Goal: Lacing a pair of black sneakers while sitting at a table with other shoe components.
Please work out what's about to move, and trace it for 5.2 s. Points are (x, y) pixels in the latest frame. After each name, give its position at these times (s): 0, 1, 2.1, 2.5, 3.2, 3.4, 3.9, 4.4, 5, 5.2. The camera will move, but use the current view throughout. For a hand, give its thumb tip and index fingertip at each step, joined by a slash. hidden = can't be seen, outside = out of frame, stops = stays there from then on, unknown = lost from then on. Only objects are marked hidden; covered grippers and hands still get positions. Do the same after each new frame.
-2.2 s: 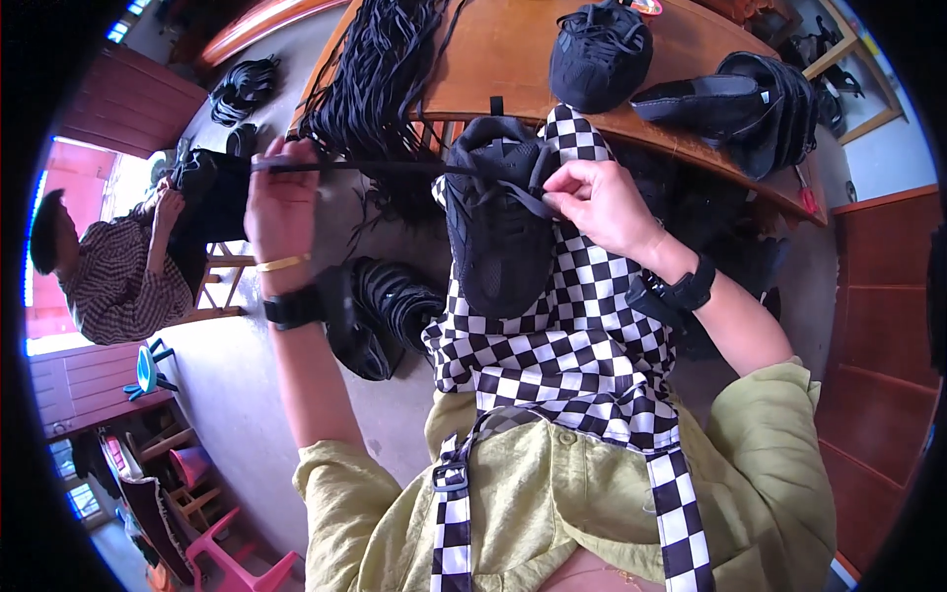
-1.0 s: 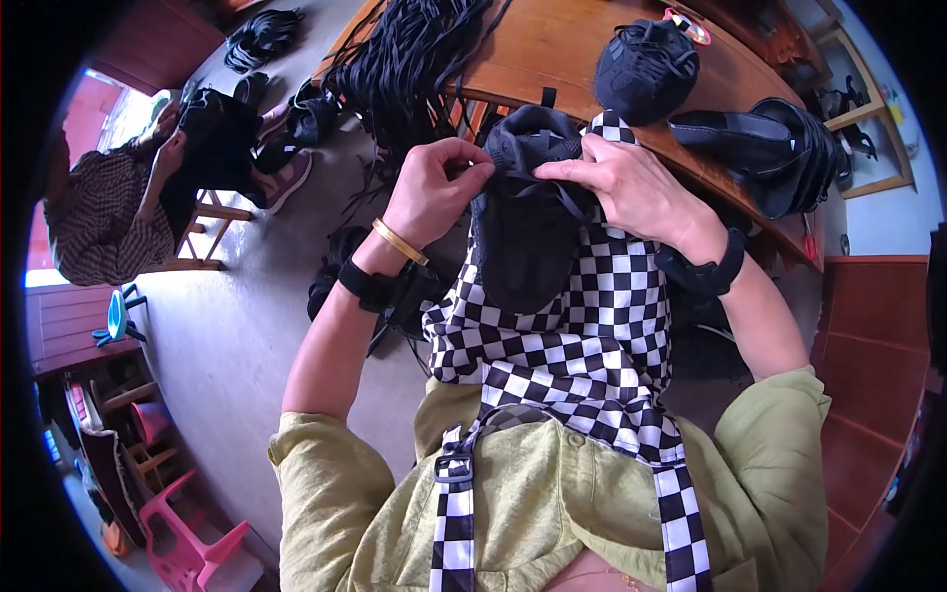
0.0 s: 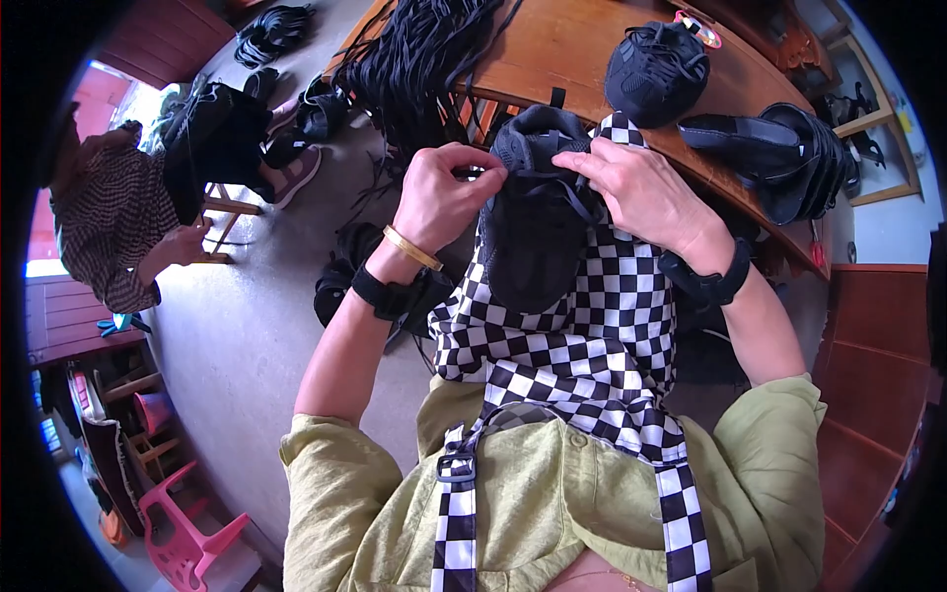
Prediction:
black shoelace: (533, 181) (541, 171) (534, 191) (543, 188) (545, 167) (545, 170) (549, 167) (552, 182) (539, 183) (539, 183)
left hand: (500, 171)/(495, 165) (517, 165)/(517, 152) (542, 80)/(529, 82) (495, 141)/(490, 159) (489, 169)/(501, 126) (495, 175)/(511, 150) (506, 169)/(511, 154) (493, 196)/(497, 174) (465, 182)/(471, 177) (474, 163)/(484, 175)
right hand: (604, 175)/(564, 157) (590, 183)/(590, 169) (549, 86)/(553, 94) (600, 153)/(602, 189) (599, 213)/(583, 167) (607, 203)/(589, 181) (599, 195)/(593, 183) (619, 219)/(615, 203) (629, 224)/(604, 192) (652, 227)/(634, 199)

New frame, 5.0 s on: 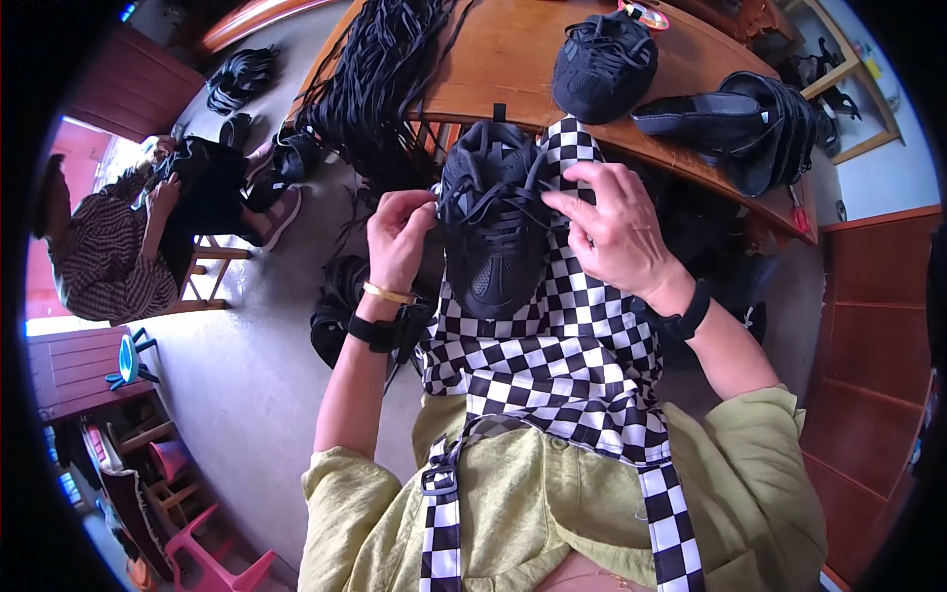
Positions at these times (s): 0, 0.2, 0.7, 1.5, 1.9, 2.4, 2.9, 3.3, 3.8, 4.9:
black sneaker upper: (493, 222) (498, 217) (500, 206) (562, 138) (581, 78) (686, 85) (703, 114) (726, 114) (715, 87) hidden
black sneaker upper: (604, 67) (604, 67) (602, 69) (609, 114) (607, 21) (724, 116) (733, 125) (753, 125) (747, 94) hidden
stack of black sneaker uppers: (744, 129) (744, 129) (744, 129) (744, 129) (744, 129) (775, 135) (778, 137) (774, 141) (772, 119) (733, 119)
left hand: (427, 205)/(434, 200) (435, 185)/(447, 195) (459, 161)/(471, 166) (476, 63)/(499, 63) (619, 47)/(602, 25) (713, 150)/(702, 115) (738, 130)/(704, 105) (767, 133)/(727, 113) (771, 122)/(736, 113) (390, 332)/(382, 326)
right hand: (589, 222)/(556, 195) (614, 221)/(590, 196) (641, 34)/(652, 27) (582, 59)/(575, 60) (723, 140)/(722, 131) (763, 180)/(794, 172) (752, 195)/(784, 170) (754, 191)/(780, 163) (725, 156)/(761, 133) (644, 214)/(627, 192)

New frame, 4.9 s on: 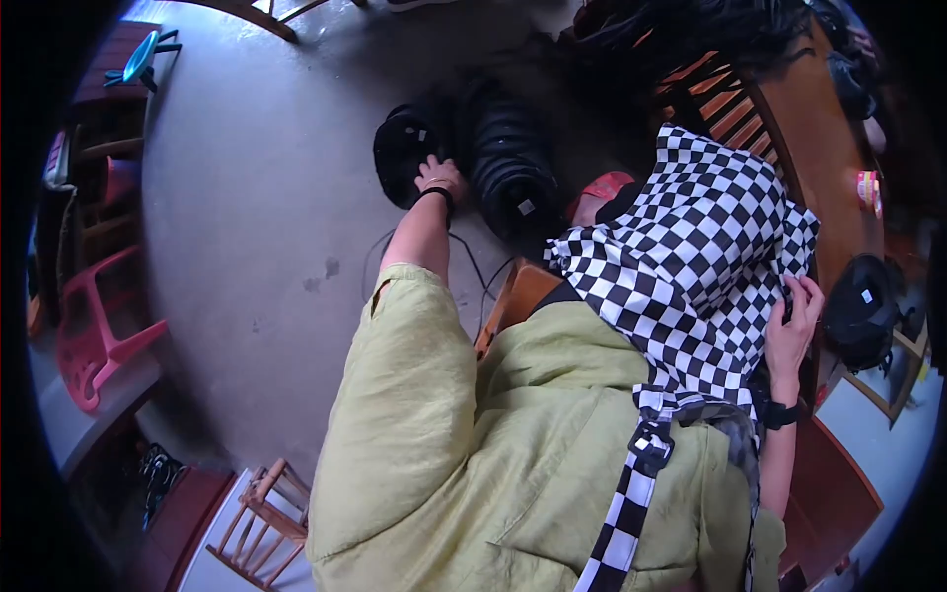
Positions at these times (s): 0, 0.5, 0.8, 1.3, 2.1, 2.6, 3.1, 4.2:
black sneaker upper: (411, 148) (402, 151) (353, 125) (931, 300) (911, 237) hidden hidden hidden
black sneaker upper: hidden (442, 165) (433, 153) (562, 189) (847, 352) (847, 352) (847, 352) (891, 285)
left hand: (460, 178)/(454, 166) (378, 169)/(382, 160) (312, 167)/(318, 160) (840, 154)/(877, 183) (622, 151)/(612, 170) (453, 253)/(443, 262) (627, 249)/(626, 219) (821, 248)/(801, 185)
right hand: (787, 303)/(792, 279) (778, 304)/(781, 281) (769, 294)/(771, 270) (822, 247)/(843, 215) unknown

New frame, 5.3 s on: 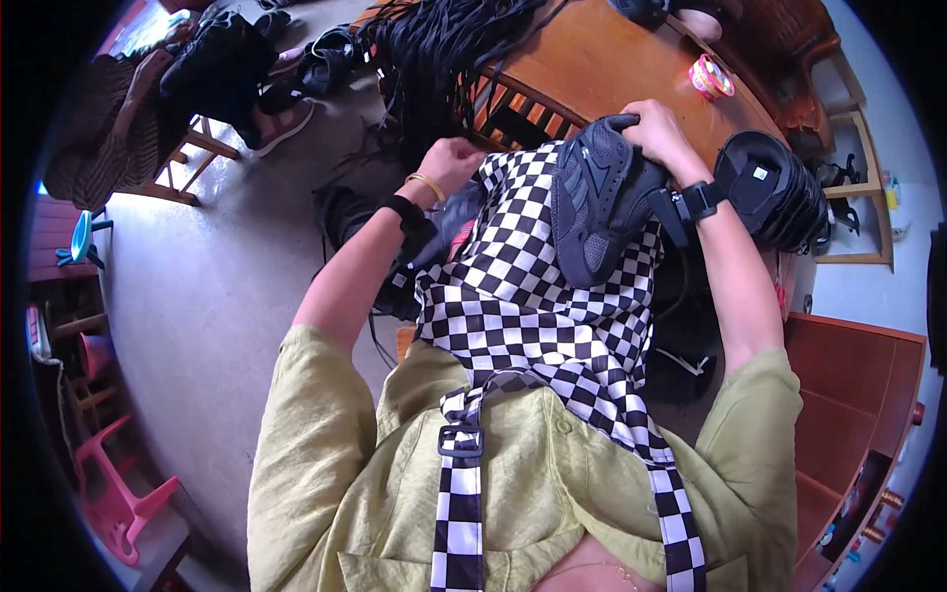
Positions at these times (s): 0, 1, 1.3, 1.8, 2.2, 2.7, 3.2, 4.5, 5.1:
black sneaker upper: (604, 197) (558, 179) (555, 176) (551, 194) stops
small bunch of black shoelaces: hidden hidden hidden hidden (501, 63) (515, 59) (583, 71) (676, 193) (762, 309)
left hand: (487, 159)/(480, 163) (560, 255)/(559, 169) (556, 248)/(561, 157) (496, 116)/(490, 112) (496, 82)/(482, 86) (511, 99)/(497, 98) (550, 161)/(543, 151) (458, 221)/(470, 199) (599, 236)/(615, 222)
right hand: (626, 136)/(626, 124) (594, 176)/(596, 155) (591, 177)/(597, 149) (539, 349)/(539, 345) (536, 339)/(536, 333) (532, 226)/(526, 226) (549, 85)/(554, 58) (799, 53)/(763, 74) (894, 384)/(893, 367)

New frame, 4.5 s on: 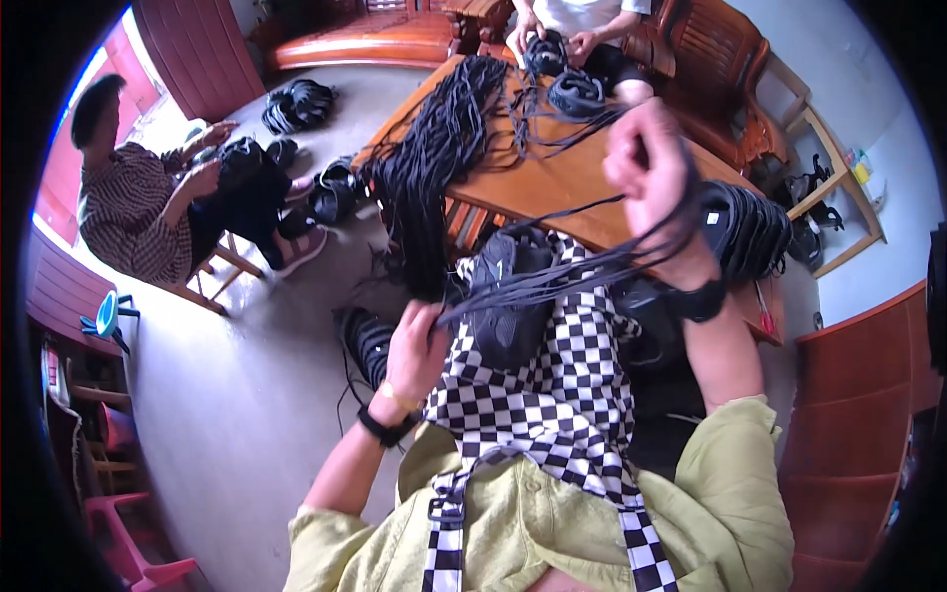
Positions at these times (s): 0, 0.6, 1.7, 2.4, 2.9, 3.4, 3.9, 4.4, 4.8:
small bunch of black shoelaces: (592, 266) (711, 338) (493, 422) (465, 414) (444, 432) (458, 437) (451, 412) (474, 405) (474, 405)
black shoelace: hidden hidden hidden hidden hidden hidden (347, 389) (456, 407) (535, 337)
left hand: (440, 329)/(446, 310) (556, 320)/(565, 305) (432, 428)/(434, 419) (432, 428)/(438, 415) (451, 366)/(448, 374) (402, 413)/(397, 421) (302, 334)/(310, 349) (390, 418)/(384, 393) (448, 363)/(454, 356)
right hand: (654, 102)/(630, 139) (890, 334)/(885, 320) (524, 416)/(519, 411) (506, 418)/(504, 406) (492, 456)/(478, 455) (526, 446)/(498, 444) (513, 402)/(510, 391) (508, 401)/(506, 396) (651, 300)/(648, 312)

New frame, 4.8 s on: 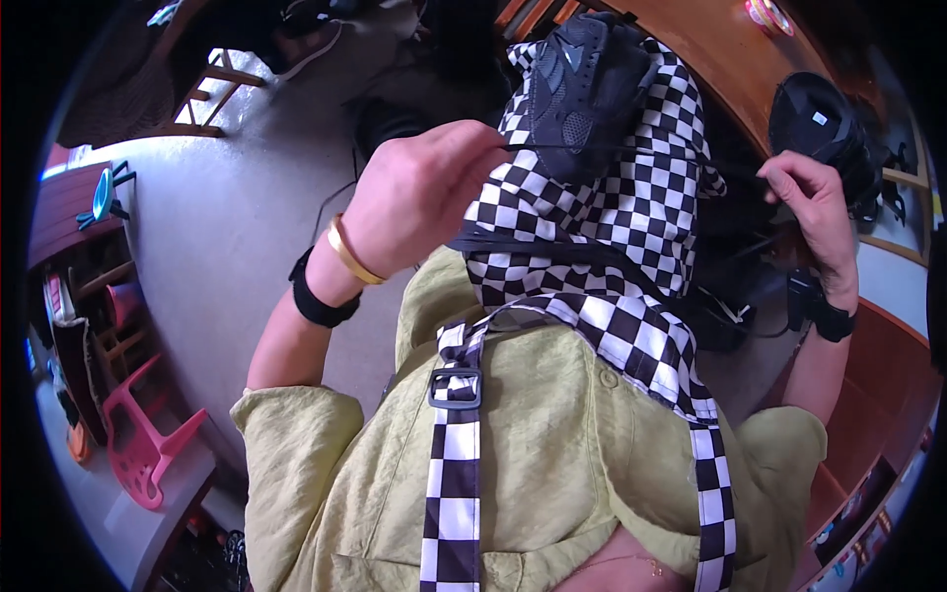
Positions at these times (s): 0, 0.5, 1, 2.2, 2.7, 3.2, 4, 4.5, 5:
black sneaker upper: (589, 96) (589, 96) (589, 96) (562, 119) (570, 107) (576, 110) (557, 113) (549, 105) (537, 109)
black shoelace: (621, 152) (573, 159) (668, 160) (564, 189) (609, 119) (608, 137) (584, 123) (591, 114) (566, 115)
left hand: (491, 164)/(501, 155) (643, 318)/(646, 308) (634, 317)/(636, 304) (610, 78)/(625, 60) (568, 152)/(572, 71) (577, 160)/(573, 80) (571, 122)/(584, 100) (582, 109)/(590, 105) (359, 11)/(383, 8)
right hand: (767, 166)/(757, 177) (628, 164)/(612, 182) (742, 90)/(726, 73) (568, 208)/(571, 199) (612, 132)/(611, 122) (612, 142)/(618, 144) (589, 129)/(597, 123) (590, 126)/(604, 122) (592, 193)/(594, 175)

